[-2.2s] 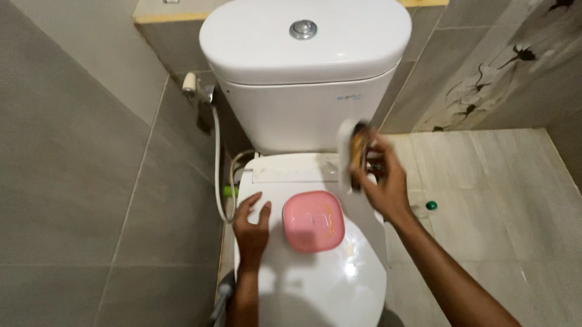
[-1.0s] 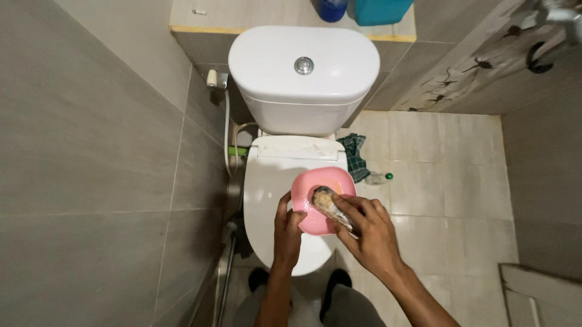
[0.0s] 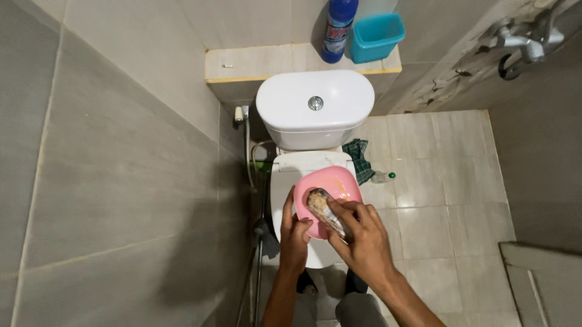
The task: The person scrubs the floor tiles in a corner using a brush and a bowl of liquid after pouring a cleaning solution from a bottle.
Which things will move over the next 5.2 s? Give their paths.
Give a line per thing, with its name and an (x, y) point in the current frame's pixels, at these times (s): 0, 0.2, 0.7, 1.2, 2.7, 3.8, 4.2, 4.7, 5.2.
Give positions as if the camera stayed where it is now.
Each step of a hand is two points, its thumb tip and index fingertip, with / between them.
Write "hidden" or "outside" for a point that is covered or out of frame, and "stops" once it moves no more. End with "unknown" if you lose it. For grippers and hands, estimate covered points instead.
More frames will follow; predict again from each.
pink square plastic bowl: (327, 202) (323, 197) (317, 192) (315, 182) (278, 144) (278, 142) (274, 141) (277, 141) (281, 131)
worn hand scrub brush: (327, 212) (317, 204) (316, 196) (362, 171) (328, 90) (309, 94) (322, 105) (331, 105) (329, 78)
left hand: (308, 223)/(297, 188) (304, 219)/(293, 185) (298, 211)/(288, 178) (300, 200)/(286, 172) (259, 156)/(252, 133) (262, 155)/(253, 134) (259, 155)/(250, 135) (262, 154)/(252, 135) (265, 144)/(256, 125)
right hand: (332, 231)/(333, 201) (320, 223)/(321, 193) (319, 215)/(319, 186) (367, 182)/(369, 158) (325, 109)/(328, 85) (311, 110)/(311, 87) (324, 121)/(325, 99) (334, 117)/(338, 95) (331, 94)/(330, 71)

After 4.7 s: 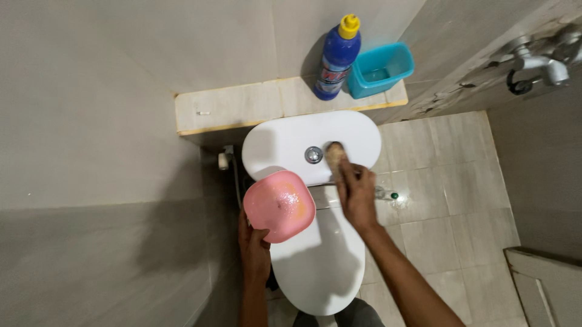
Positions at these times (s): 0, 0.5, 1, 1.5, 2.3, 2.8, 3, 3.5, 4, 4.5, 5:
pink square plastic bowl: (279, 206) (283, 195) (283, 196) (288, 191) (294, 191) (298, 194) (298, 196) (307, 184) (300, 181) (299, 178) (298, 186)
worn hand scrub brush: (338, 164) (333, 134) (328, 125) (336, 124) (365, 140) (375, 137) (357, 152) (359, 160) (365, 155) (339, 156) (328, 165)
left hand: (265, 228)/(251, 201) (267, 217)/(254, 189) (266, 217)/(254, 189) (269, 214)/(258, 186) (279, 209)/(268, 182) (281, 212)/(271, 185) (281, 214)/(270, 187) (287, 203)/(277, 175) (279, 199)/(276, 172) (279, 193)/(274, 166) (279, 205)/(276, 174)
right hand: (342, 176)/(345, 153) (337, 151)/(334, 127) (328, 141)/(326, 117) (333, 140)/(332, 117) (365, 158)/(372, 132) (371, 155)/(377, 129) (359, 170)/(363, 145) (361, 175)/(366, 148) (360, 170)/(366, 146) (340, 174)/(341, 150) (332, 187)/(330, 162)

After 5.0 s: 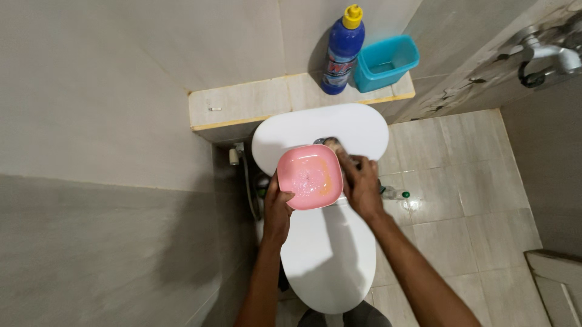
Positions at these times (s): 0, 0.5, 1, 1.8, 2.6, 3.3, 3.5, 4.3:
pink square plastic bowl: (309, 177) (306, 173) (291, 175) (297, 177) (374, 179) (421, 165) (424, 164) (407, 162)
worn hand scrub brush: (339, 155) (344, 164) (356, 157) (339, 134) (338, 130) (338, 126) (339, 132) (404, 184)
left hand: (291, 195)/(288, 166) (287, 195)/(281, 166) (275, 192)/(269, 168) (279, 197)/(272, 172) (349, 198)/(341, 162) (356, 147)/(335, 114) (345, 153)/(330, 117) (384, 211)/(404, 183)
right hand: (343, 179)/(341, 153) (345, 183)/(345, 160) (358, 175)/(362, 150) (330, 158)/(354, 120) (411, 190)/(409, 165) (456, 189)/(460, 160) (458, 187)/(463, 159) (432, 187)/(445, 156)

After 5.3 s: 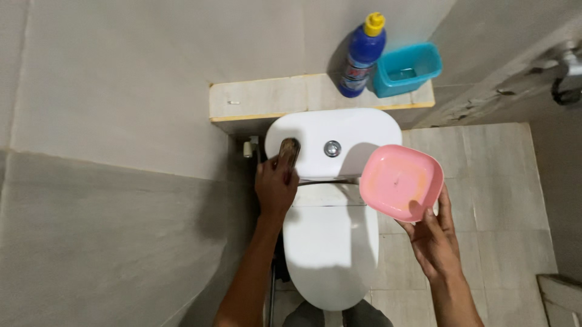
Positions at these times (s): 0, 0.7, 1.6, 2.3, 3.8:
pink square plastic bowl: (401, 183) (368, 171) (382, 170) (371, 171) (383, 175)
worn hand scrub brush: (286, 157) (282, 158) (284, 153) (272, 146) (280, 143)
left hand: (294, 171)/(288, 149) (291, 174)/(287, 156) (292, 169)/(285, 159) (282, 163)/(278, 142) (288, 163)/(287, 142)
right hand: (426, 207)/(437, 179) (394, 187)/(404, 164) (410, 185)/(417, 162) (398, 185)/(405, 163) (410, 191)/(419, 170)

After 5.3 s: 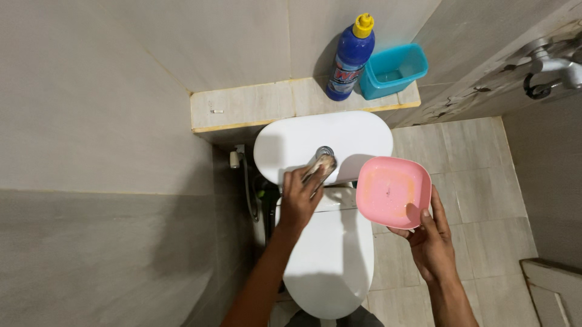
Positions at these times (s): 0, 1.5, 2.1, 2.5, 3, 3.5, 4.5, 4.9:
pink square plastic bowl: (394, 192) (385, 195) (385, 194) (384, 198) (390, 198) (403, 197) (413, 197) (415, 196)
worn hand scrub brush: (318, 171) (315, 160) (276, 140) (294, 170) (307, 148) (277, 163) (321, 148) (328, 171)
left hand: (322, 186)/(324, 166) (319, 179)/(317, 159) (289, 155)/(277, 141) (303, 182)/(297, 166) (312, 163)/(304, 143) (287, 178)/(276, 158) (330, 163)/(324, 145) (335, 191)/(333, 170)
right hand: (423, 209)/(430, 187) (414, 212)/(420, 189) (415, 209)/(420, 186) (411, 212)/(416, 190) (419, 213)/(425, 190) (433, 213)/(437, 190) (446, 212)/(449, 189) (447, 210)/(450, 189)

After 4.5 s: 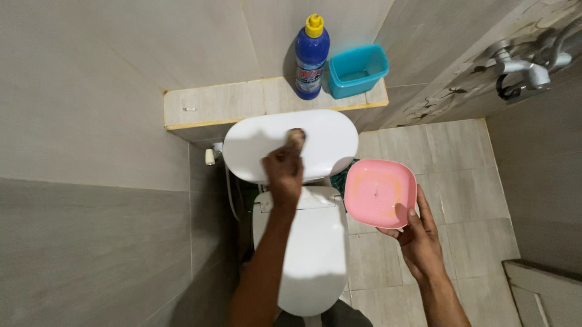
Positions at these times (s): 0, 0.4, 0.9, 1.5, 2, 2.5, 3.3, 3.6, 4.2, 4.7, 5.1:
pink square plastic bowl: (380, 193) (382, 193) (380, 188) (357, 184) (345, 183) (338, 182) (340, 181) (345, 179) (357, 182) (370, 182) (377, 186)
worn hand scrub brush: (292, 146) (300, 170) (327, 156) (276, 141) (250, 159) (270, 145) (273, 137) (249, 143) (284, 158) (274, 128) (296, 153)
left hand: (301, 162)/(294, 143) (308, 189)/(305, 168) (327, 173)/(326, 151) (283, 156)/(275, 136) (260, 174)/(253, 160) (276, 161)/(269, 143) (278, 154)/(273, 131) (256, 159)/(247, 145) (289, 172)/(287, 153) (280, 144)/(271, 124) (303, 169)/(294, 152)
right hand: (410, 208)/(415, 186) (411, 206)/(416, 185) (409, 204)/(414, 181) (384, 197)/(390, 174) (371, 195)/(379, 174) (363, 194)/(371, 172) (365, 194)/(374, 173) (372, 193)/(380, 171) (384, 195)/(392, 173) (399, 198)/(407, 175) (406, 202)/(412, 180)

